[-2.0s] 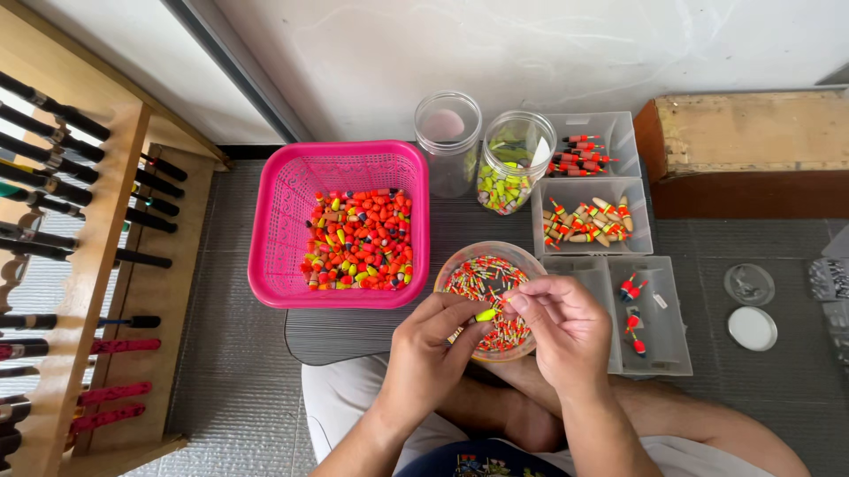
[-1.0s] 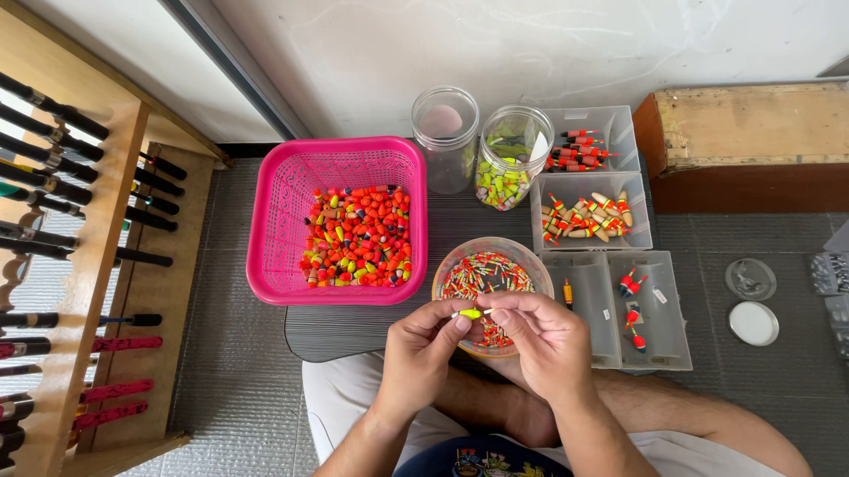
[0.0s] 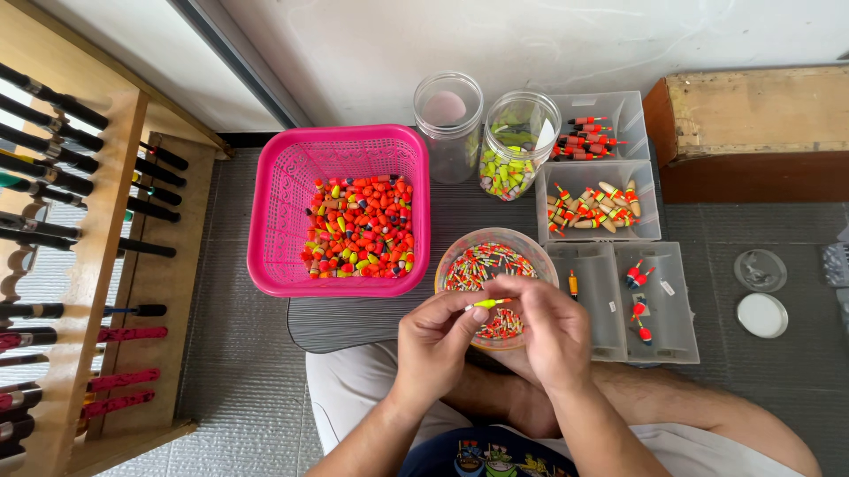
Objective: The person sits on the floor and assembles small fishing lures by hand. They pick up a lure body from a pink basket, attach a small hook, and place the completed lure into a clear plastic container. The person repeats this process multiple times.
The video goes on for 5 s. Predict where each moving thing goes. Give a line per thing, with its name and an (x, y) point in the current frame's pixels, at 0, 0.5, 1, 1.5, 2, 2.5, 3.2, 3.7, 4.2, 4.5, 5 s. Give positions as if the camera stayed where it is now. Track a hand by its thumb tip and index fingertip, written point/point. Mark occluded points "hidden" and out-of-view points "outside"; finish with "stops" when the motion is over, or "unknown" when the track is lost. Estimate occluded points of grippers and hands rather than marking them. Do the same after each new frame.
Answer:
yellow lure body with white tip: (484, 305) (510, 305) (513, 305) (580, 230) hidden hidden hidden hidden hidden hidden hidden
yellow lure body with white tip: hidden hidden hidden hidden hidden hidden (460, 304) (473, 307) (477, 304) (481, 306) (486, 309)
small striped peg: (504, 301) (528, 298) (533, 299) (605, 225) hidden hidden hidden hidden hidden hidden hidden
small striped peg: hidden hidden hidden hidden hidden hidden (488, 287) (495, 288) (501, 291) (494, 300) (500, 300)
left hand: (484, 310)/(487, 298) (412, 328)/(439, 257) (377, 334)/(428, 251) (420, 315)/(423, 296) (309, 238)/(315, 226) (331, 182)/(339, 194) (464, 312)/(469, 291) (478, 316)/(476, 297) (479, 313)/(481, 297) (484, 314)/(484, 298) (482, 316)/(487, 302)
right hand: (527, 291)/(500, 279) (579, 275)/(507, 254) (593, 279)/(513, 251) (650, 214)/(602, 174) (558, 237)/(553, 210) (477, 324)/(467, 295) (496, 280)/(491, 280) (503, 284)/(495, 283) (505, 292)/(501, 285) (505, 297)/(502, 286) (499, 302)/(497, 302)

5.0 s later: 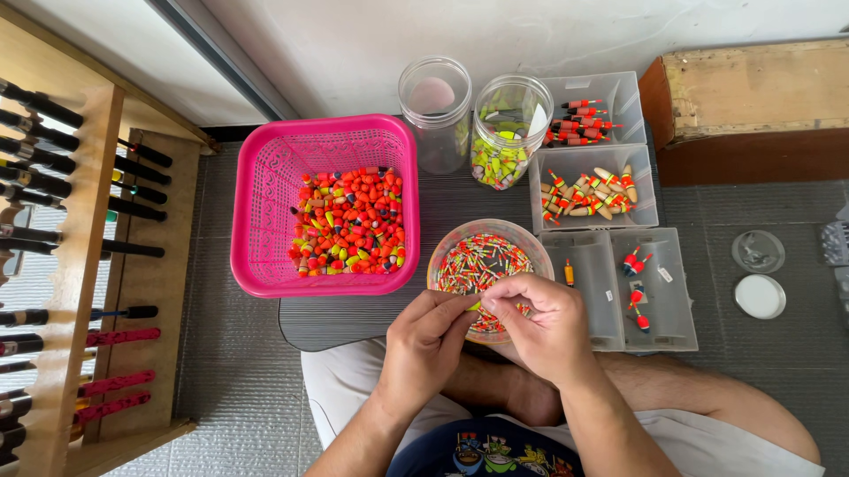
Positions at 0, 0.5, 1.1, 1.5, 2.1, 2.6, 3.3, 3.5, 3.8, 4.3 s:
yellow lure body with white tip: (475, 306) (481, 304) (466, 295) (459, 299) (457, 296) (467, 299) (473, 289) (485, 285) (505, 268) (506, 268)
small striped peg: (489, 296) (495, 296) (521, 265) hidden hidden hidden hidden hidden hidden hidden
small striped peg: hidden hidden hidden hidden (473, 279) (477, 290) (487, 279) (500, 278) (524, 265) (525, 272)
left hand: (472, 313)/(476, 298) (481, 311)/(481, 296) (469, 305)/(468, 282) (461, 307)/(461, 289) (457, 306)/(455, 286) (468, 311)/(463, 286) (474, 297)/(458, 269) (486, 293)/(475, 265) (384, 310)/(421, 241) (346, 315)/(409, 228)
right hand: (489, 298)/(486, 298) (504, 297)/(495, 293) (532, 263)/(527, 268) (506, 278)/(503, 284) (485, 279)/(480, 274) (483, 285)/(483, 282) (527, 266)/(504, 247) (505, 283)/(489, 261) (551, 255)/(513, 239) (592, 259)/(511, 233)

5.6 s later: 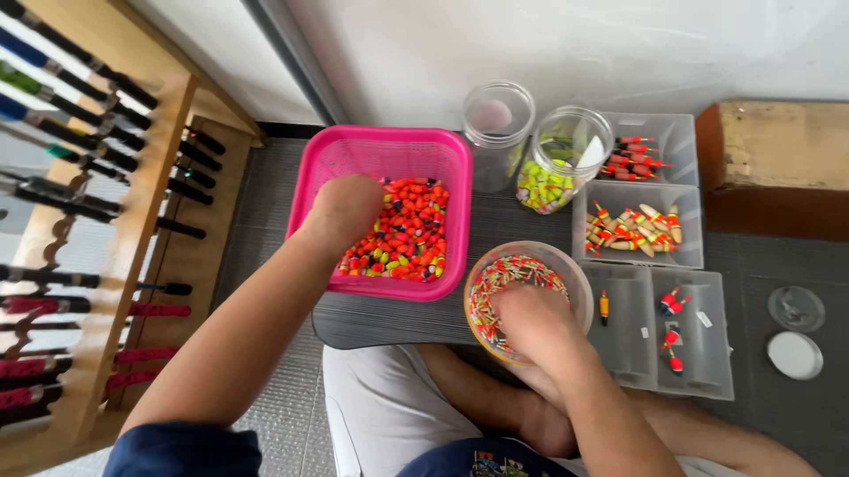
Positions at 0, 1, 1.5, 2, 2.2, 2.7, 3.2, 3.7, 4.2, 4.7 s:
wooden lure body with orange top: hidden (515, 316) (510, 312) (510, 316) (510, 317) (510, 306) (513, 319) (516, 332) (547, 301) (585, 265)
small striped peg: hidden hidden (528, 305) (523, 310) (526, 309) (533, 304) hidden hidden hidden (566, 280)
left hand: (363, 206)/(369, 208) (509, 326)/(514, 314) (502, 321)/(507, 312) (502, 325)/(509, 318) (503, 324)/(512, 334) (505, 317)/(509, 304) (437, 328)/(477, 263) (454, 314)/(466, 269) (469, 323)/(479, 289) (433, 325)/(478, 269)
right hand: (516, 323)/(506, 317) (533, 304)/(531, 279) (537, 300)/(528, 296) (532, 310)/(527, 307) (532, 315)/(530, 310) (588, 301)/(548, 265) (618, 289)/(551, 264) (546, 293)/(542, 282) (511, 317)/(519, 321) (620, 256)/(560, 241)

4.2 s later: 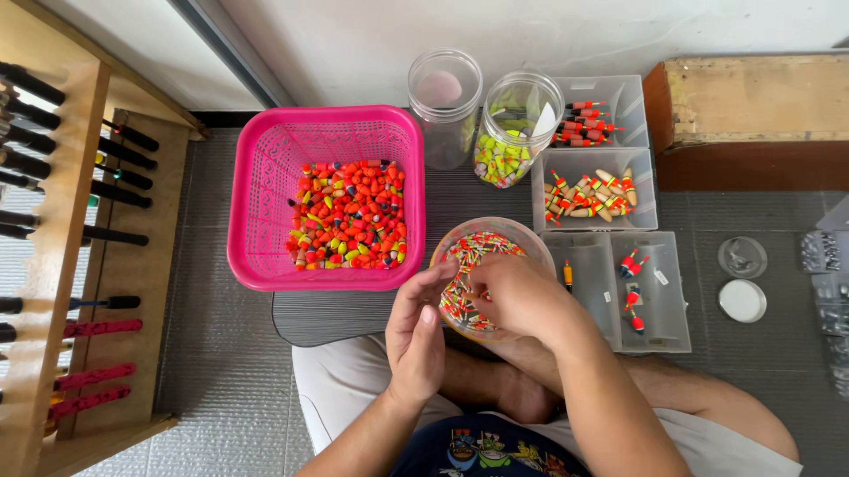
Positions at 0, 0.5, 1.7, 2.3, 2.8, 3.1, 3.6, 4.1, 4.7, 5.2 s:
wooden lure body with orange top: (509, 280) (542, 240) hidden hidden hidden hidden hidden hidden hidden hidden
yellow lure body with white tip: hidden hidden hidden hidden hidden hidden hidden (353, 207) (510, 302) (497, 294)
left hand: (429, 310)/(438, 273) (390, 316)/(435, 253) (287, 215)/(320, 204) (338, 224)/(319, 213) (327, 233)/(346, 229) (311, 237)/(331, 222) (332, 233)/(327, 234) (353, 209)/(372, 188) (504, 306)/(511, 294) (496, 305)/(514, 289)
right hand: (477, 298)/(485, 301) (577, 228)/(518, 217) (480, 309)/(474, 281) (469, 319)/(465, 299) (467, 312)/(467, 301) (473, 307)/(469, 298) (465, 317)/(466, 298) (468, 283)/(477, 290) (503, 304)/(486, 277) (506, 280)/(502, 261)

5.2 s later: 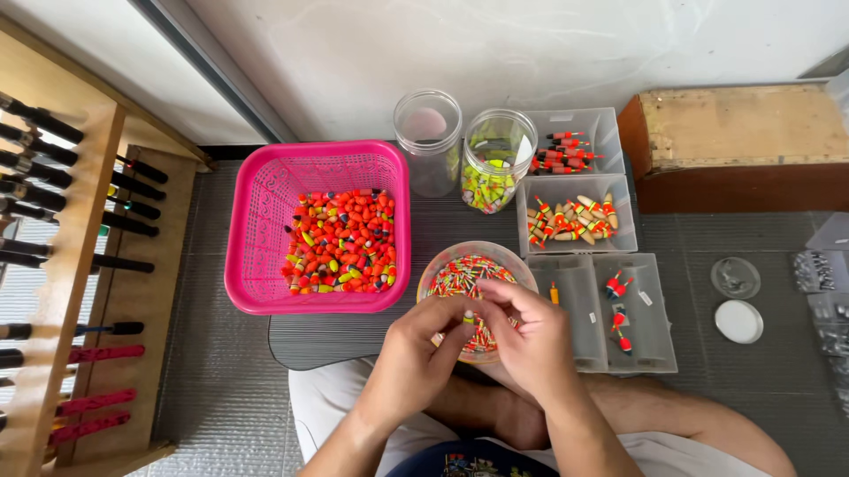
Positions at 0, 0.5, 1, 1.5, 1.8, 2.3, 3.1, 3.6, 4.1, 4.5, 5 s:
yellow lure body with white tip: (470, 315) (466, 308) (468, 308) (467, 311) (470, 310) (491, 299) (497, 296) (482, 314) (487, 337) (483, 338) (458, 315)
small striped peg: hidden (484, 300) (484, 305) (482, 310) (492, 304) (509, 293) (512, 288) hidden hidden hidden (475, 309)
left hand: (468, 326)/(485, 311) (468, 313)/(456, 306) (467, 314)/(457, 310) (468, 320)/(454, 314) (470, 319)/(458, 315) (490, 309)/(492, 287) (487, 337)/(465, 279) (482, 319)/(482, 299) (479, 339)/(487, 325) (467, 343)/(478, 330) (464, 324)/(466, 304)
right hand: (481, 303)/(477, 284) (487, 306)/(482, 292) (496, 303)/(492, 297) (496, 307)/(491, 301) (488, 308)/(485, 305) (550, 281)/(493, 265) (534, 283)/(496, 263) (503, 309)/(489, 299) (507, 336)/(522, 357) (496, 328)/(509, 362) (543, 302)/(506, 302)

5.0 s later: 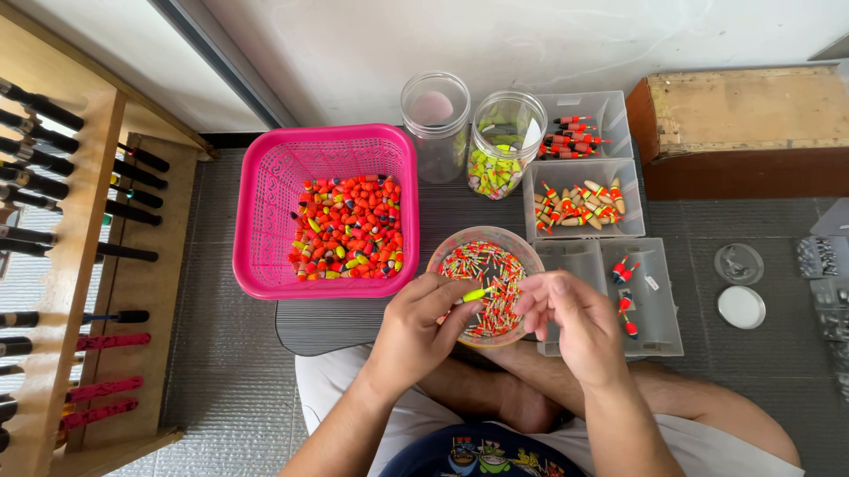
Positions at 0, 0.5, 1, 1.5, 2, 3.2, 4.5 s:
yellow lure body with white tip: (474, 294) (519, 251) hidden hidden hidden hidden hidden
left hand: (480, 303)/(482, 284) (478, 322)/(463, 275) (385, 328)/(384, 311) (311, 240)/(318, 226) (322, 221)/(326, 208) (343, 246)/(343, 241) (296, 234)/(312, 236)
right hand: (558, 282)/(520, 283) (550, 251)/(539, 252) (500, 232)/(499, 231) (472, 289)/(476, 296) (491, 292)/(486, 298) (483, 291)/(476, 284) (487, 282)/(482, 272)

